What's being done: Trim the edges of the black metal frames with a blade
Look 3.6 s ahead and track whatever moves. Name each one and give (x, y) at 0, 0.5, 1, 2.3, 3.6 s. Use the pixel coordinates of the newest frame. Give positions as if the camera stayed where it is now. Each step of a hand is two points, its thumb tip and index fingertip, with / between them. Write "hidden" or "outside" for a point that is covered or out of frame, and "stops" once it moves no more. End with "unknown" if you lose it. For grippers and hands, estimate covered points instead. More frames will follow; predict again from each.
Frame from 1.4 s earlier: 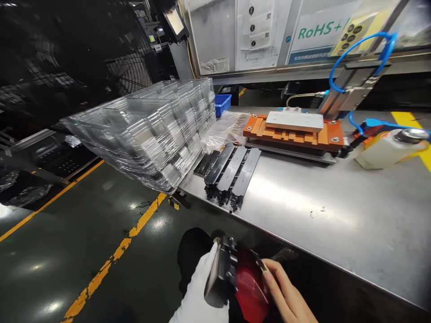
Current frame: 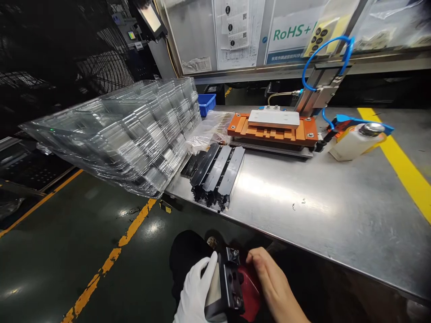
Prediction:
black rectangular frame: (224, 284) (217, 277) (217, 276) (191, 274) (196, 279)
small trimming blade: (245, 272) (241, 272) (246, 284) (236, 301) (244, 278)
left hand: (213, 298)/(212, 256) (205, 287)/(204, 254) (206, 287)/(202, 254) (190, 270)/(213, 247) (192, 294)/(220, 259)
right hand: (253, 260)/(248, 270) (245, 285)/(236, 284) (244, 292)/(241, 297) (229, 277)/(223, 297) (249, 282)/(237, 265)

